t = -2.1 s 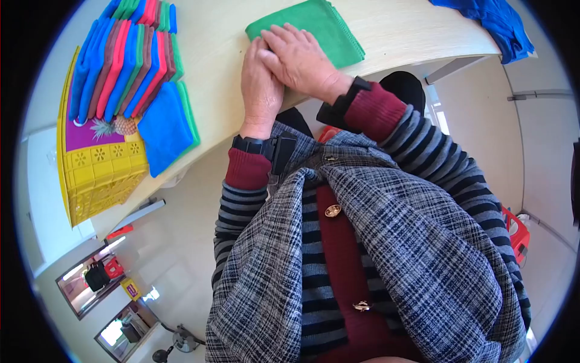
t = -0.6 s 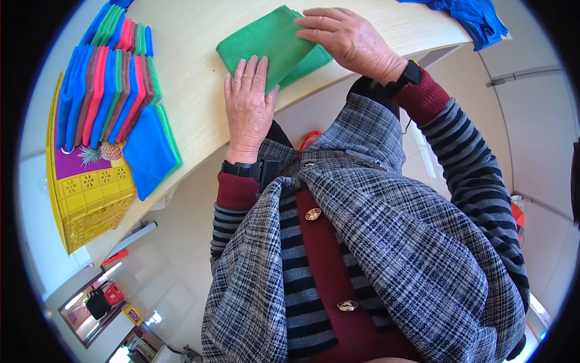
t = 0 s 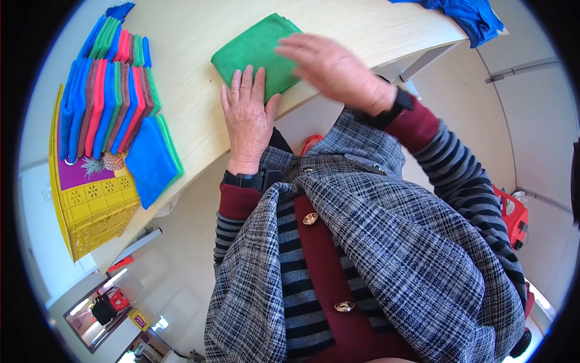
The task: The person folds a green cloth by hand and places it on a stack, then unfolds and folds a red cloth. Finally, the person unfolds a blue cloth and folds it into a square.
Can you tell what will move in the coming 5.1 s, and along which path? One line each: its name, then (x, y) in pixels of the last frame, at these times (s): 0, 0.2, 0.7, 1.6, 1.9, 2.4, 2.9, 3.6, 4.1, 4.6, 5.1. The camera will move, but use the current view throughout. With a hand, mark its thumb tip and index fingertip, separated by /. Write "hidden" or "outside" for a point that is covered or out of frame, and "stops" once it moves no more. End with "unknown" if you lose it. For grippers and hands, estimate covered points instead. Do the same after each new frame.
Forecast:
green cloth: (263, 56) (263, 56) (263, 56) (263, 56) (263, 56) (263, 56) (263, 56) (263, 56) (263, 56) (263, 56) (262, 75)
left hand: (276, 97)/(260, 70) (277, 98)/(261, 74) (283, 49)/(282, 29) (271, 74)/(247, 52) (269, 81)/(244, 60) unknown
right hand: (296, 71)/(278, 47) (254, 95)/(250, 62) (261, 82)/(261, 49) (274, 69)/(269, 42) (274, 57)/(268, 32) (271, 47)/(270, 24) (262, 73)/(257, 48) (269, 44)/(265, 40) (267, 59)/(266, 45) (273, 58)/(273, 30) unknown

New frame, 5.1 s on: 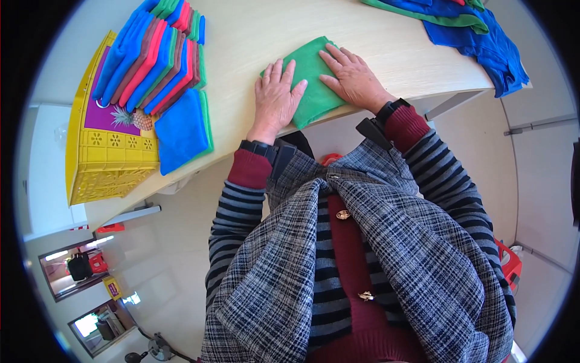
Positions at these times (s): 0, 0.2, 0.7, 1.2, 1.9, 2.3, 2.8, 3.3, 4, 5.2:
green cloth: (311, 81) (311, 85) (316, 83) (301, 94) (157, 131) (172, 125) (173, 130) stops
red cloth: hidden outside outside outside outside outside outside outside outside (276, 41)
left hand: (306, 84)/(291, 62) (303, 91)/(288, 69) (308, 99)/(292, 76) (294, 121)/(274, 102) (152, 144)/(155, 131) (168, 140)/(171, 135) (187, 160)/(201, 163) (270, 118)/(270, 118) (273, 116)/(272, 116) (245, 23)/(243, 17)

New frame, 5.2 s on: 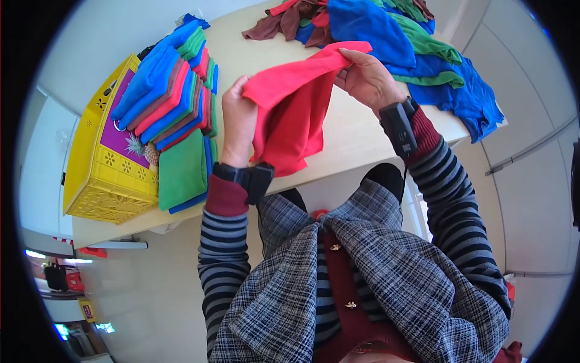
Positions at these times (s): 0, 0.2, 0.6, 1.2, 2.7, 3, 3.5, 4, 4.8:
red cloth: (295, 107) (293, 109) (295, 110) (268, 107) (332, 139) (340, 143) (342, 149) (340, 150) (283, 151)
left hand: (268, 85)/(267, 79) (265, 84)/(268, 78) (249, 72)/(253, 70) (198, 37)/(212, 31) (327, 83)/(320, 85) (343, 90)/(336, 93) (342, 93)/(340, 93) (336, 96)/(335, 94) (320, 136)/(321, 122)
right hand: (342, 47)/(334, 47) (339, 58)/(333, 59) (314, 57)/(311, 55) (304, 148)/(296, 141) (357, 111)/(350, 104) (357, 100)/(354, 91) (351, 96)/(344, 80) (346, 96)/(338, 86) (358, 77)/(354, 70)

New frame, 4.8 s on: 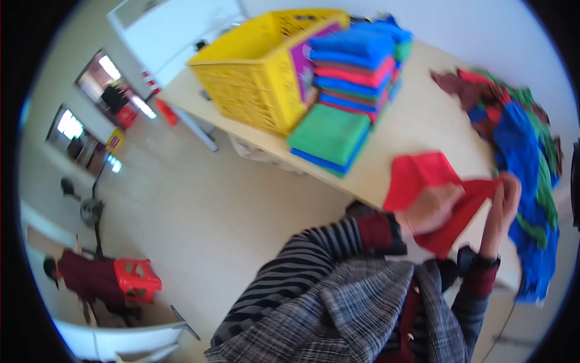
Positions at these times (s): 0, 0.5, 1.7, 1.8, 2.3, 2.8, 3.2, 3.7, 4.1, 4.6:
red cloth: (437, 192) (451, 200) (462, 180) (461, 184) (456, 182) (451, 182) (471, 166) (479, 186) stops
left hand: (451, 201)/(460, 192) (404, 190)/(418, 180) (416, 160)/(419, 156) (421, 180)/(424, 173) (403, 185)/(403, 181) (403, 161)/(404, 159) (414, 109)/(410, 105) (411, 73)/(406, 73) (409, 91)/(403, 86) (416, 86)/(410, 81)
right hand: (502, 183)/(503, 175) (512, 145)/(508, 140) (517, 160)/(512, 155) (507, 160)/(502, 156) (508, 175)/(504, 172) (504, 183)/(501, 179) (526, 184)/(525, 179) (538, 199)/(537, 193) (535, 207)/(538, 199) (543, 215)/(547, 203)

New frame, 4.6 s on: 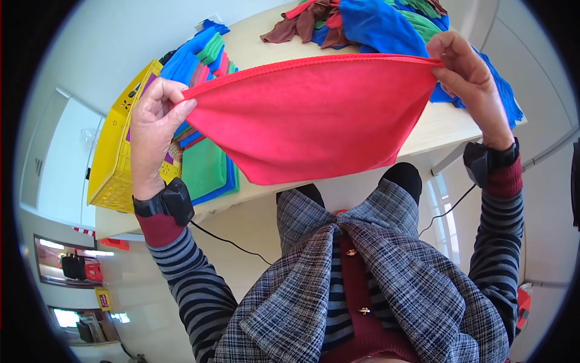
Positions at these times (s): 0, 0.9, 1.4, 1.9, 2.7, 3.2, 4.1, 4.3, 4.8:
red cloth: (308, 118) (309, 86) (289, 37) (318, 106) (328, 125) stops
left hand: (191, 100)/(183, 102) (192, 62)/(195, 61) (208, 43)/(207, 43) (274, 159)/(274, 154) (274, 178)/(273, 172) (295, 146)/(287, 125) (305, 127)/(298, 109) unknown
right hand: (440, 67)/(431, 51) (395, 19)/(385, 19) (373, 3)/outside (387, 128)/(386, 125) (388, 148)/(388, 141) (342, 137)/(352, 114) (342, 120)/(348, 99) (346, 116)/(352, 95) (364, 103)/(370, 86)

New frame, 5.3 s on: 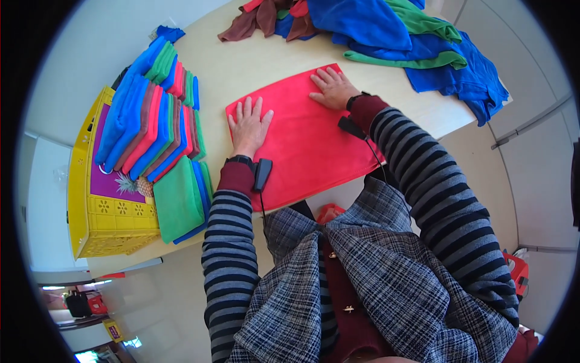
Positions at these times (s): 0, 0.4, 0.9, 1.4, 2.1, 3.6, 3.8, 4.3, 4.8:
right hand: (309, 97)/(313, 77) (321, 87)/(326, 68) (287, 99)/(288, 79) (326, 83)/(330, 65) (312, 119)/(314, 97) (366, 144)/(370, 120) (379, 157)/(382, 129) (386, 156)/(383, 138) (341, 166)/(343, 137)

